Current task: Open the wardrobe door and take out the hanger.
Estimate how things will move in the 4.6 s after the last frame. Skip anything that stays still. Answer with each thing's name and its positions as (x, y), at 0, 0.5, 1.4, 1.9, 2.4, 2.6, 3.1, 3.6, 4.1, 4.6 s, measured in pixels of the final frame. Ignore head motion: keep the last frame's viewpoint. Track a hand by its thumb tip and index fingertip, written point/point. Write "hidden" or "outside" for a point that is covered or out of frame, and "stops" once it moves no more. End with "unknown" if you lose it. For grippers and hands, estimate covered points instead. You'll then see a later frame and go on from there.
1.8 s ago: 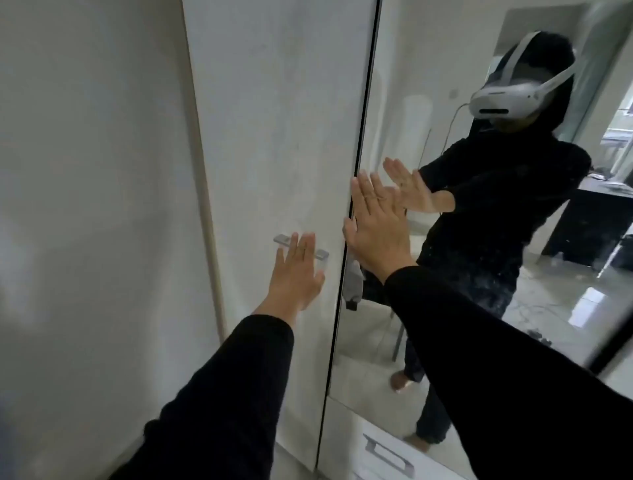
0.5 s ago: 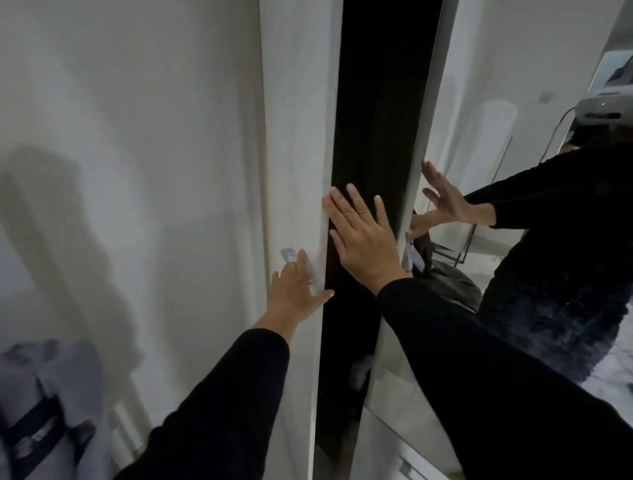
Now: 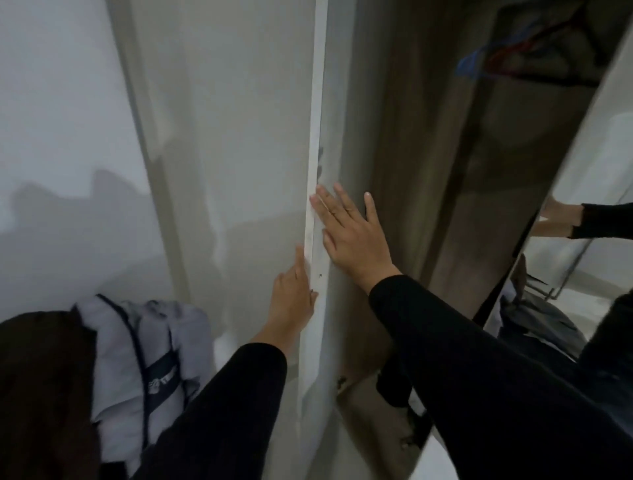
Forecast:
white wardrobe door: (334, 213) (315, 187) (310, 179) (298, 113) stops
blue plastic hanger: (504, 54) (504, 54) (504, 54) (504, 54) (504, 54) (504, 54) (504, 54) (504, 44) (508, 33) (473, 39)
left hand: (317, 287)/(295, 241) (252, 261)/(235, 214) (238, 242)/(220, 205) (266, 216)/(258, 177) (377, 140)/(376, 95) (412, 109)/(412, 65) (453, 74)/(448, 41) (476, 57)/(470, 69) (474, 44)/(478, 55) (425, 55)/(430, 68)
right hand: (329, 230)/(320, 197) (269, 197)/(259, 163) (243, 192)/(239, 161) (292, 171)/(294, 139) (432, 105)/(447, 67) (461, 77)/(482, 38) (470, 56)/(485, 27) (487, 51)/(499, 44) (502, 67)/(512, 59) (472, 49)/(496, 21)

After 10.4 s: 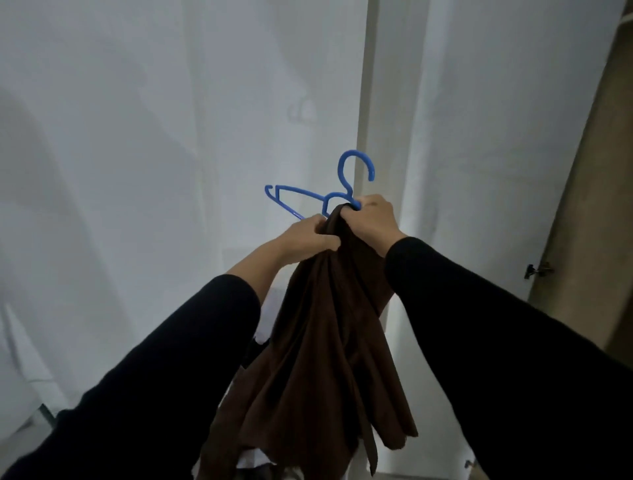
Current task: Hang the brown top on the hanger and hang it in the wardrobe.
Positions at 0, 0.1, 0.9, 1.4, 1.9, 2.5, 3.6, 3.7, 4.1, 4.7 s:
blue plastic hanger: (331, 208) (338, 210) (362, 267) (301, 195) (313, 227) (313, 194) (326, 262) (327, 260) (332, 257) (332, 266)
brown long-sleeved top: (321, 351) (334, 361) (307, 349) (265, 345) (247, 357) (255, 355) (260, 349) (262, 355) (270, 361) (263, 351)
left hand: (342, 247)/(338, 238) (356, 255)/(348, 242) (285, 214)/(295, 211) (309, 236)/(294, 215) (286, 217)/(287, 213) (281, 198)/(283, 198) (275, 210)/(275, 243) (290, 231)/(282, 249) (280, 269)/(281, 247) (261, 241)/(271, 241)
right hand: (344, 206)/(346, 220) (348, 210)/(350, 222) (336, 250)/(338, 253) (308, 193)/(313, 198) (306, 194)/(310, 205) (352, 182)/(337, 188) (348, 245)/(344, 251) (348, 241)/(345, 248) (348, 239)/(350, 244) (355, 250)/(352, 264)

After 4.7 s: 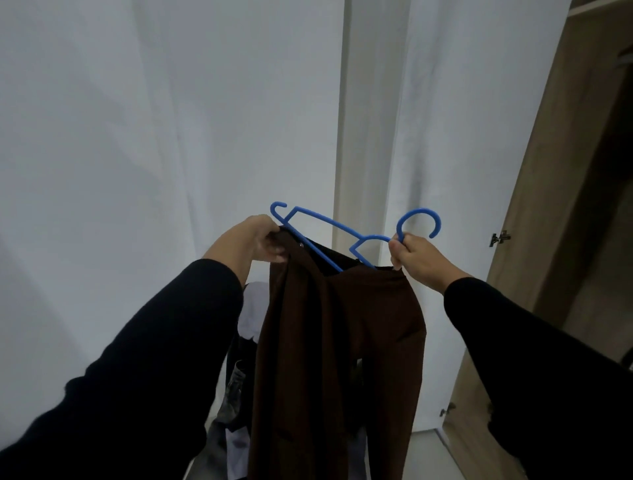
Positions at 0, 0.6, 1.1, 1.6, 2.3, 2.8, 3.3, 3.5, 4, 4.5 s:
blue plastic hanger: (364, 255) (373, 257) (388, 234) (401, 216) (488, 211) (530, 192) (554, 160) (560, 142) (558, 128) (571, 121)
brown long-sleeved top: (326, 356) (325, 357) (345, 358) (381, 349) (446, 329) (490, 312) (497, 262) (498, 238) (512, 221) (531, 200)
left hand: (276, 236)/(288, 235) (297, 224)/(285, 235) (359, 196)/(343, 206) (358, 200)/(356, 208) (444, 193)/(440, 203) (459, 187)/(454, 199) (497, 147)/(491, 157) (511, 130)/(500, 139) (510, 136)/(503, 143) (534, 118)/(525, 125)
right hand: (389, 237)/(387, 252) (391, 239)/(394, 250) (387, 193)/(389, 205) (464, 217)/(462, 220) (520, 195)/(519, 197) (567, 173)/(563, 172) (546, 138)/(543, 153) (545, 125)/(546, 137) (547, 118)/(542, 124) (602, 102)/(604, 102)

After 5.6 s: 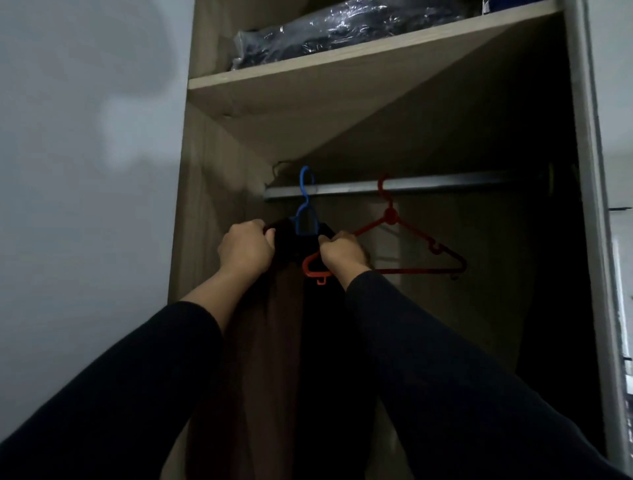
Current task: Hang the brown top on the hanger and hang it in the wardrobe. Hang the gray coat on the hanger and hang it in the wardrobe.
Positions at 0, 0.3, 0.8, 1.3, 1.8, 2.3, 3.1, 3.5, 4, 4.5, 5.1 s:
blue plastic hanger: (307, 228) (318, 232) (322, 227) (322, 227) (322, 227) (322, 227) hidden hidden hidden hidden hidden
red plastic hanger: (389, 246) (389, 246) (369, 224) (329, 261) (276, 326) hidden hidden hidden hidden hidden hidden
brown long-sleeved top: (287, 361) (295, 354) (286, 368) outside stops
left hand: (269, 225)/(264, 234) (284, 223)/(274, 233) (279, 218)/(271, 224) (311, 250)/(303, 265) (241, 286)/(234, 288) unknown
right hand: (324, 236)/(329, 241) (334, 236)/(336, 236) (322, 228)/(319, 234) (270, 301)/(270, 303) (314, 297)/(314, 278) unknown

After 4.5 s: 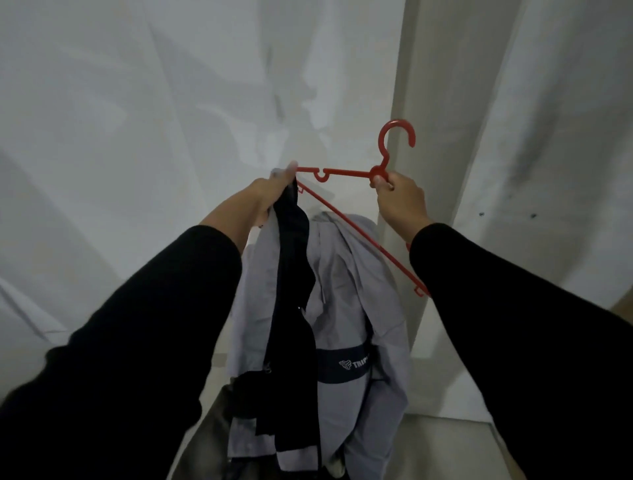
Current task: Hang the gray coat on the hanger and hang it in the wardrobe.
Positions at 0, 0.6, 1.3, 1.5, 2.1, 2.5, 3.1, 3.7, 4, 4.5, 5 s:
red plastic hanger: (366, 201) (393, 233) (368, 268) (362, 261) (353, 246) (335, 187) (311, 193) (347, 268) (327, 211) (380, 261) (359, 260)
gray and navy coat: (312, 336) (247, 370) (291, 374) (301, 367) (305, 327) (276, 284) (259, 361) (222, 374) (202, 376) (208, 407) (175, 467)
left hand: (299, 168)/(286, 194) (242, 111)/(247, 108) (277, 226)/(271, 236) (275, 272)/(275, 277) (308, 184)/(313, 200) (244, 62)/(257, 70) (324, 249)/(314, 216) (274, 181)/(258, 190) (222, 143)/(225, 155) (218, 149)/(220, 164) (238, 149)/(271, 139)
right hand: (377, 172)/(371, 178) (411, 177)/(399, 195) (373, 236)/(371, 243) (366, 231)/(366, 237) (337, 240)/(347, 235) (328, 233)/(332, 236) (319, 191)/(318, 201) (327, 212)/(328, 232) (318, 155)/(329, 159) (403, 194)/(381, 228) (367, 185)/(354, 208)

